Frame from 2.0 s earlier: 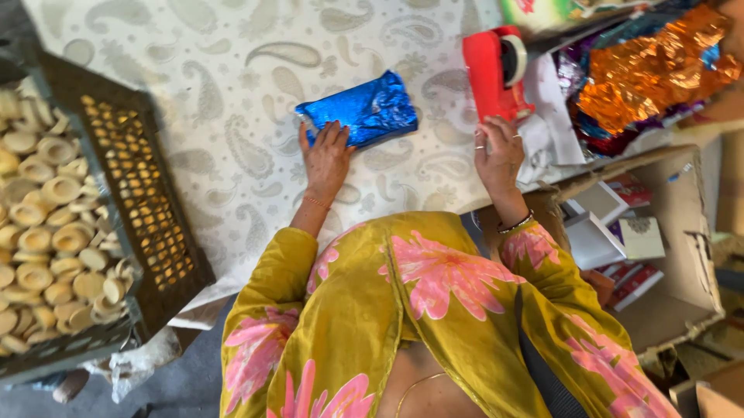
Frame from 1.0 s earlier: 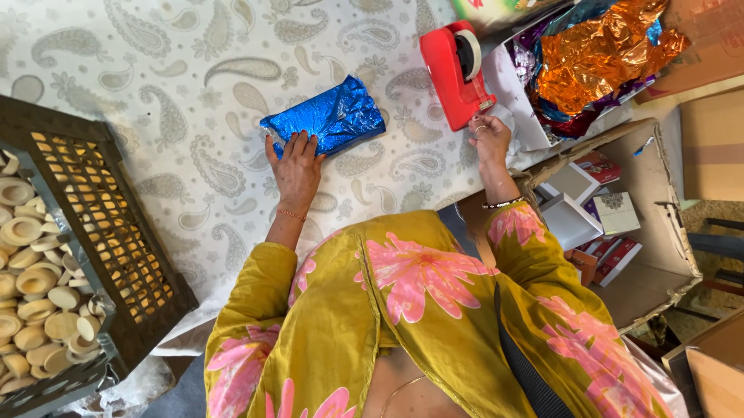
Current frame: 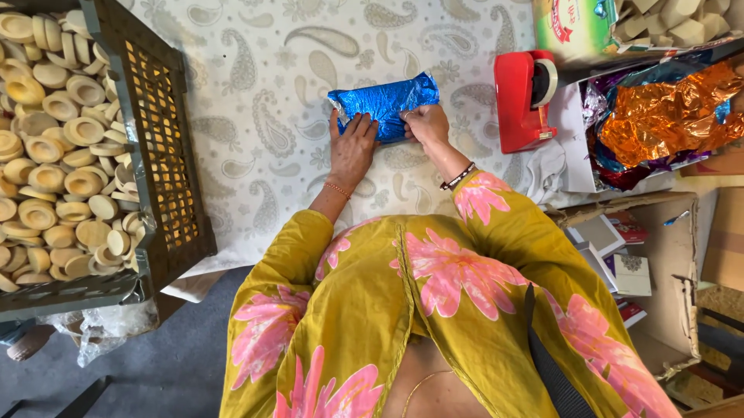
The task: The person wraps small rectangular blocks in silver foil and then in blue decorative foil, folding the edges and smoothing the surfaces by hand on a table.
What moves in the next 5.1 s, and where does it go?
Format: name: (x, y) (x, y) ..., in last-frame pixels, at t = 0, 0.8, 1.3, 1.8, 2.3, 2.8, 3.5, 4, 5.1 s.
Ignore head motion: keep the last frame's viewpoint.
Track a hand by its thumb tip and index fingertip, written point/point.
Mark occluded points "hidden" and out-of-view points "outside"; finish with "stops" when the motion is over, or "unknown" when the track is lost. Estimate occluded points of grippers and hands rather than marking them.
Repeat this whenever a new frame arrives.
left hand: (377, 143)/(375, 122) (377, 142)/(374, 121) (368, 147)/(365, 128) (371, 146)/(361, 104) (368, 147)/(361, 127) (362, 133)/(363, 116) (356, 124)/(359, 113) (361, 138)/(361, 111) (383, 144)/(382, 102)
right hand: (402, 111)/(404, 120) (413, 129)/(422, 121) (399, 141)/(380, 119) (395, 142)/(378, 121) (398, 142)/(380, 123) (389, 149)/(377, 134) (385, 146)/(367, 129) (385, 144)/(365, 126) (401, 143)/(383, 119)

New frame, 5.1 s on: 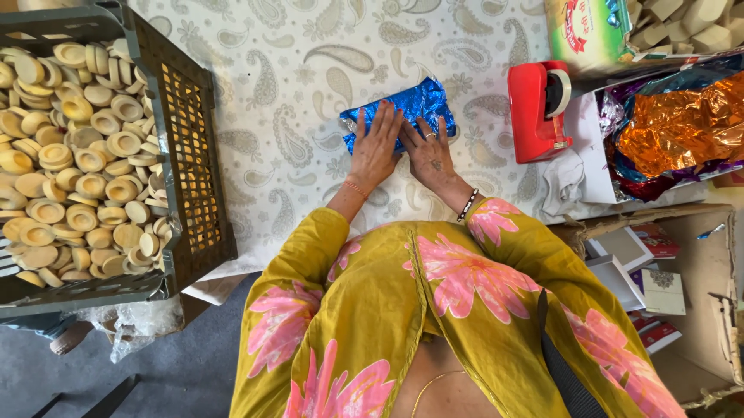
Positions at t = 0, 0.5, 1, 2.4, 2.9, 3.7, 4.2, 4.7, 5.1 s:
left hand: (399, 152)/(397, 113) (385, 152)/(385, 130) (390, 155)/(387, 135) (390, 157)/(389, 140) (390, 156)/(390, 140) (389, 157)/(391, 139) (387, 157)/(391, 142) stops
right hand: (416, 152)/(399, 129) (416, 151)/(401, 127) (446, 136)/(430, 105) (576, 144)/(579, 140) (562, 144)/(563, 143) (564, 156)/(566, 152) (562, 158)/(569, 154) (566, 176)/(573, 172) (565, 163)/(557, 165)

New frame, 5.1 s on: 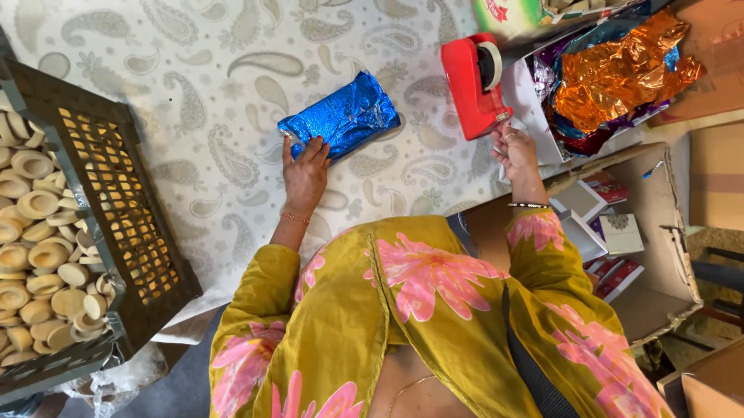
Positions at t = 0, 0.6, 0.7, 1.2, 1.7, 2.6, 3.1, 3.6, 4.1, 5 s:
left hand: (329, 160)/(327, 146) (327, 161)/(325, 147) (326, 160)/(324, 147) (324, 160)/(323, 148) (323, 158)/(322, 148) (323, 157)/(321, 151) (321, 157)/(313, 124) (324, 159)/(310, 125) (324, 162)/(305, 132) (341, 153)/(314, 91)
right hand: (505, 125)/(499, 128) (502, 132)/(501, 133) (496, 137)/(496, 139) (348, 133)/(350, 134) (319, 133)/(328, 133) (319, 136)/(337, 138) (325, 133)/(336, 135) (319, 138)/(338, 137) (378, 136)/(386, 141) (362, 149)/(360, 150)

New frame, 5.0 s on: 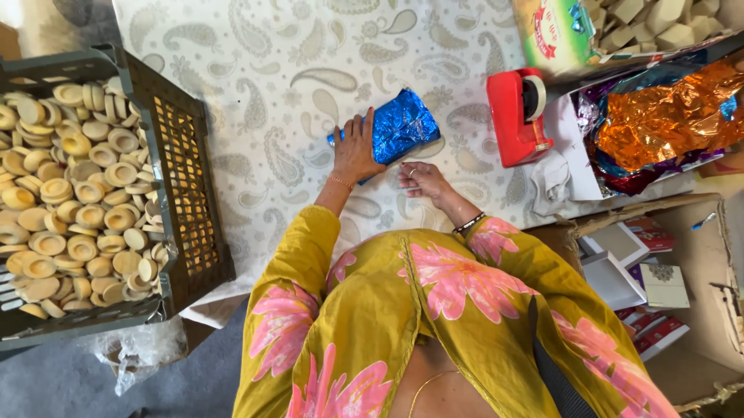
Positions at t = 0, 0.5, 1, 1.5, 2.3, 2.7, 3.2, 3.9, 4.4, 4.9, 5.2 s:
block wrapped in blue foil: (387, 132) (381, 135) (384, 134) (391, 124) (400, 127) (394, 131) (401, 124) (401, 143) (398, 141) (388, 146) (387, 150)
left hand: (383, 168)/(369, 108) (392, 167)/(357, 117) (388, 167)/(360, 121) (400, 169)/(358, 124) (344, 173)/(337, 152) (365, 168)/(349, 125) (383, 154)/(372, 112) (373, 181)/(380, 143) (349, 168)/(352, 142) (379, 182)/(363, 144) (365, 151)/(347, 123)
right hand: (403, 167)/(401, 168) (394, 154)/(392, 161) (395, 154)/(394, 161) (396, 139)/(399, 132) (418, 130)/(411, 133) (418, 127)/(407, 131) (427, 112)/(401, 122) (421, 129)/(399, 135) (417, 137)/(408, 136) (405, 151)/(397, 132) (402, 160)/(398, 137)

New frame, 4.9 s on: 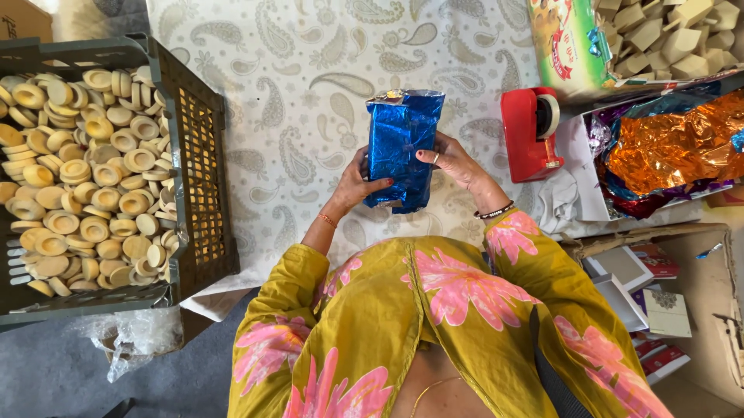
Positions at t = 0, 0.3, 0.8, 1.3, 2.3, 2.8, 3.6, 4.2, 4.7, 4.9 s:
block wrapped in blue foil: (402, 149) (401, 152) (398, 161) (395, 162) (397, 158) (394, 156) (396, 158) (400, 155) stops
left hand: (391, 182)/(377, 145) (379, 151)/(364, 123) (373, 137)/(368, 135) (346, 109)/(340, 98) (362, 130)/(351, 144) (359, 141)/(351, 143) (366, 150)/(369, 143) (373, 145)/(375, 133) (380, 170)/(366, 139) (382, 171)/(371, 142)
right hand: (419, 154)/(412, 135) (415, 163)/(412, 141) (414, 174)/(409, 149) (410, 177)/(406, 153) (412, 177)/(408, 149) (410, 175)/(407, 147) (411, 176)/(409, 148) (413, 176)/(410, 148) (413, 173)/(413, 148) (418, 174)/(413, 156)

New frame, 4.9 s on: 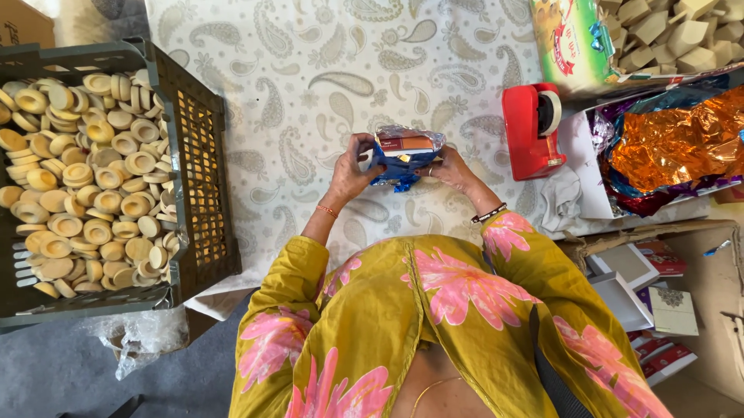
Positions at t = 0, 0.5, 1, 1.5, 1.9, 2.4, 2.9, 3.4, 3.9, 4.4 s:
left hand: (383, 170)/(372, 140) (385, 168)/(374, 147) (400, 146)/(396, 119) (435, 144)/(435, 143) (407, 127)/(400, 110) (389, 176)/(380, 152) (394, 169)/(384, 146) (440, 165)/(429, 147) (446, 159)/(430, 151) (440, 143)/(435, 142)
right hand: (420, 172)/(415, 153) (433, 166)/(439, 145) (424, 168)/(435, 130) (424, 172)/(441, 128) (425, 172)/(437, 135) (432, 168)/(436, 139) (423, 169)/(426, 141) (421, 165)/(438, 126) stops

